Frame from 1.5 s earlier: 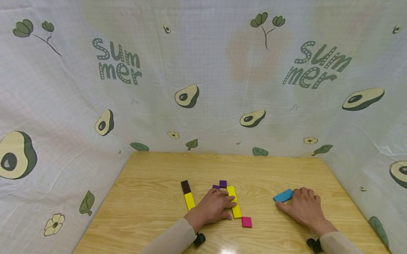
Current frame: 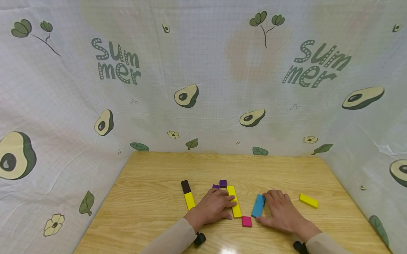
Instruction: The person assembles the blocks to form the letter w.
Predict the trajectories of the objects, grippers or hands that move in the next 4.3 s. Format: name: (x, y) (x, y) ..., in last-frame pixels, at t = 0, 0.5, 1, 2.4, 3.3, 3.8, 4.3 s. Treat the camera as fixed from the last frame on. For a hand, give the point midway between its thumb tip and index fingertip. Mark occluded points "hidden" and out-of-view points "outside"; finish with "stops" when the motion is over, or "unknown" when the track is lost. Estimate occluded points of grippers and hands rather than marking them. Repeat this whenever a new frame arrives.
yellow rectangular block: (309, 200) (309, 200) (309, 200) (309, 200) (309, 201) (305, 199) (297, 197)
right hand: (262, 210) (259, 210) (259, 210) (274, 198) (318, 205) (312, 207) (303, 205)

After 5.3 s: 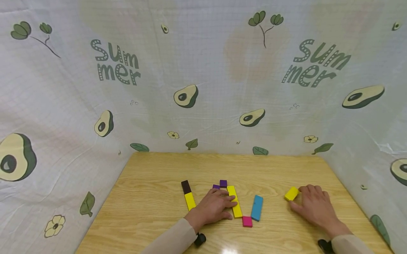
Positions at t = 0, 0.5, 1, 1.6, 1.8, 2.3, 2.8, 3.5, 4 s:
yellow rectangular block: (292, 193) (282, 191) (271, 188) (262, 187) (262, 187) (261, 189) stops
right hand: (300, 200) (290, 196) (278, 193) (269, 190) (268, 189) (267, 191) stops

